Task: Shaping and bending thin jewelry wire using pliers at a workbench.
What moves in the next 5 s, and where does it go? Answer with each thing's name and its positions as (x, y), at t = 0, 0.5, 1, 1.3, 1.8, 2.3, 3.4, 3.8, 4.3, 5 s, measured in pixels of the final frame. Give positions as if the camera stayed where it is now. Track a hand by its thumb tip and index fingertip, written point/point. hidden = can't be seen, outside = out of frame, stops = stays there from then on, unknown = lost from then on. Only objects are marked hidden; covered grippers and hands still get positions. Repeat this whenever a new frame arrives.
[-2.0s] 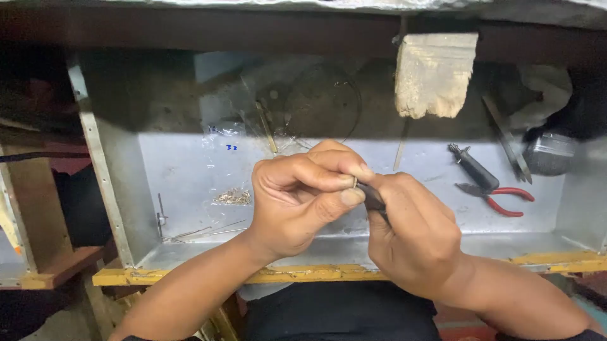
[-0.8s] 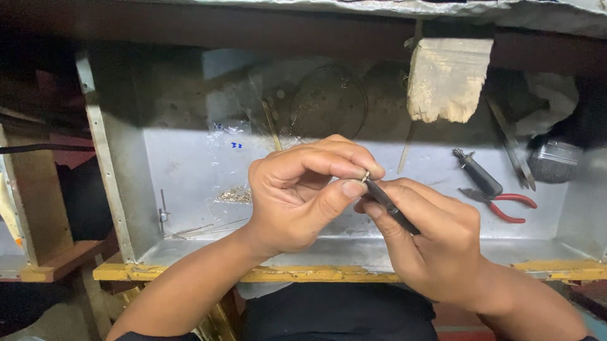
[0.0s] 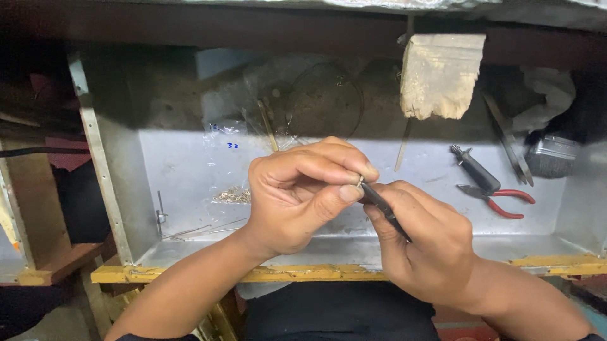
dark-handled jewelry pliers: (387, 210) (383, 210) (380, 213) (380, 216) (383, 208) (444, 214) (371, 234) (369, 234) (368, 228) (366, 229)
small metal wire jewelry link: (360, 181) (359, 182) (356, 187) (357, 191) (356, 181) (386, 196) (342, 190) (351, 204) (349, 200) (349, 200)
left hand: (356, 190)/(353, 184) (355, 195)/(350, 187) (354, 201)/(343, 196) (357, 205)/(343, 203) (356, 198)/(347, 186) (375, 206)/(376, 203) (334, 178)/(342, 180) (346, 192)/(356, 193) (341, 189)/(350, 189) (342, 188)/(349, 189)
right hand: (375, 207)/(366, 199) (370, 200)/(366, 194) (365, 206)/(359, 197) (369, 207)/(361, 196) (365, 200)/(363, 187) (395, 203)/(403, 196) (359, 252)/(331, 244) (360, 254)/(336, 255) (355, 243)/(342, 250) (352, 245)/(336, 251)

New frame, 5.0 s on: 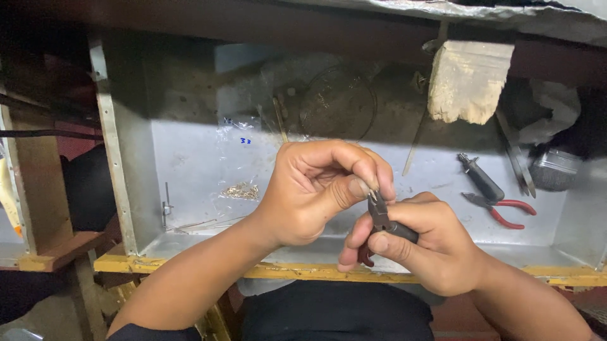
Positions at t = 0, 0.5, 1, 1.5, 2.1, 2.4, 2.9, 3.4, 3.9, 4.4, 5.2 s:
dark-handled jewelry pliers: (384, 226) (383, 225) (381, 228) (446, 206) (439, 181) (435, 176) (519, 145) (510, 147) (519, 191) (479, 224) (479, 221)
small metal wire jewelry link: (373, 195) (372, 192) (369, 179) (392, 196) (398, 189) (396, 189) hidden hidden hidden hidden hidden
left hand: (368, 183)/(372, 185) (367, 181)/(372, 184) (360, 169)/(369, 172) (384, 186)/(394, 189) (389, 185)/(395, 180) (388, 185)/(392, 180) (398, 198)/(409, 205) (341, 184)/(336, 193) (332, 186)/(339, 206) (335, 178)/(350, 188) (371, 161)/(370, 167)
right hand: (371, 240)/(352, 247) (370, 234)/(363, 256) (369, 244)/(337, 227) (395, 206)/(398, 195) (404, 188)/(399, 200) (402, 190)/(400, 195) (482, 152)/(465, 155) (471, 152)/(454, 157) (485, 197)/(486, 191) (482, 234)/(486, 231) (477, 232)/(478, 230)

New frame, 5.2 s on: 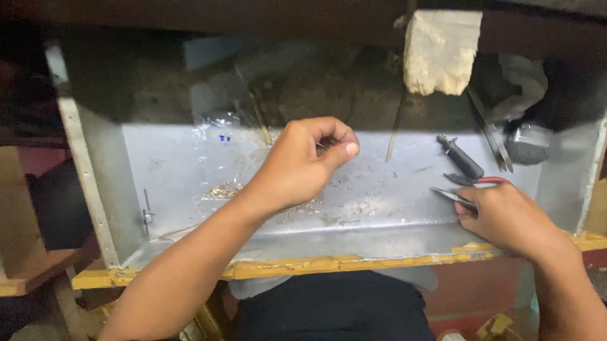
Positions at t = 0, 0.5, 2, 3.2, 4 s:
dark-handled jewelry pliers: (463, 200) (439, 203) (372, 154) (379, 158) (381, 166)
left hand: (354, 146)/(354, 153) (351, 137)/(354, 144) (339, 126)/(341, 127) (344, 126)/(357, 127) (350, 134)/(355, 136)
right hand: (462, 211)/(463, 209) (444, 214)/(446, 217) (358, 146)/(352, 144) (363, 150)/(356, 142) (362, 162)/(358, 154)

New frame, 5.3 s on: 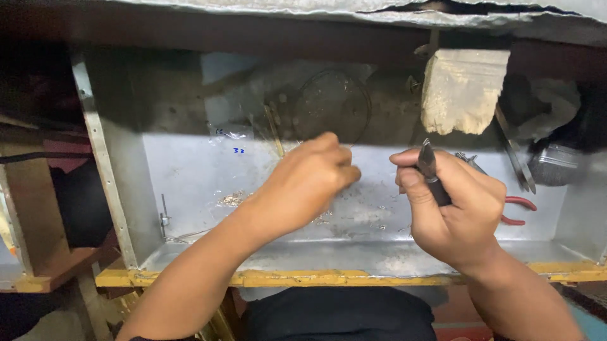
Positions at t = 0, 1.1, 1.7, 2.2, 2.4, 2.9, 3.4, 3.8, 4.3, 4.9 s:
dark-handled jewelry pliers: (432, 178) (423, 181) (426, 189) (397, 206) (399, 208) (399, 208) (398, 212) (399, 213) (397, 216) (399, 208)
small metal wire jewelry link: hidden hidden (384, 177) (368, 190) (370, 193) (369, 194) (368, 200) (369, 203) (368, 202) (372, 193)
left hand: (323, 179)/(331, 187) (367, 163)/(374, 166) (377, 171)/(383, 173) (361, 180)/(369, 186) (362, 186)/(369, 193) (362, 189)/(369, 194) (362, 194)/(367, 199) (362, 195)/(366, 205) (358, 194)/(362, 205) (365, 187)/(369, 197)
right hand: (409, 163)/(399, 162) (393, 168)/(392, 162) (396, 172)/(397, 181) (369, 206)/(371, 195) (379, 206)/(372, 206) (378, 209)/(370, 205) (374, 213)/(369, 212) (377, 216)/(366, 214) (370, 211)/(363, 211) (377, 200)/(369, 204)

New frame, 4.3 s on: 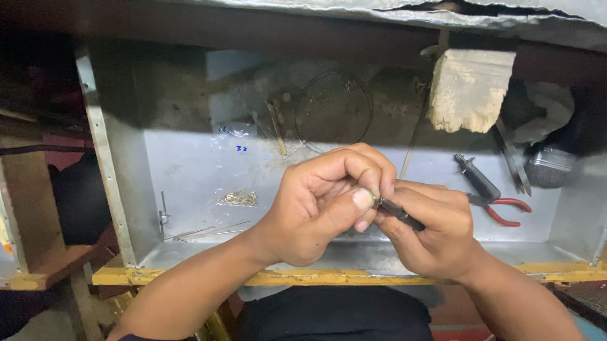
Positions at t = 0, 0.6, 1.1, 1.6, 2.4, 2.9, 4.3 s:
dark-handled jewelry pliers: (402, 215) (404, 207) (442, 202) (449, 189) (439, 191) (411, 191) (403, 189)
small metal wire jewelry link: (377, 200) (380, 191) (394, 186) (397, 183) (395, 173) (385, 175) (379, 168)
left hand: (367, 192)/(371, 203) (373, 185)/(377, 195) (386, 186)/(389, 191) (389, 186)/(392, 184) (387, 177)/(390, 178) (377, 177)/(383, 176) (373, 170)/(375, 172)
right hand: (375, 210)/(368, 211) (382, 199)/(373, 203) (395, 188)/(406, 183) (403, 180)/(407, 183) (415, 182)/(407, 170) (409, 196)/(398, 190) (401, 193)/(387, 184)

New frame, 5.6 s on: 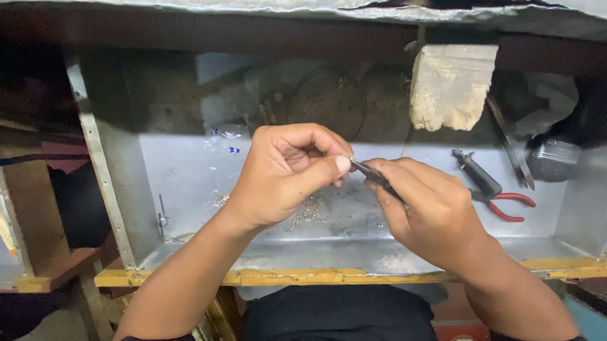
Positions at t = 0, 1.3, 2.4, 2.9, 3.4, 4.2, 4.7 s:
dark-handled jewelry pliers: (381, 181) (388, 189) (429, 213) (444, 213) (430, 209) (418, 213) (432, 196)
small metal wire jewelry link: (352, 160) (355, 176) (386, 192) (375, 197) (375, 210) (380, 220) (388, 190)
left hand: (348, 162)/(344, 170) (354, 179)/(349, 182) (383, 199)/(382, 189) (375, 195)/(372, 193) (376, 208)/(375, 173) (377, 214)/(383, 177) (384, 195)/(384, 188)
right hand: (376, 179)/(369, 169) (396, 176)/(371, 179) (394, 186)/(399, 189) (400, 193)/(407, 188) (387, 206)/(387, 196) (389, 214)/(387, 211) (399, 178)/(399, 181)

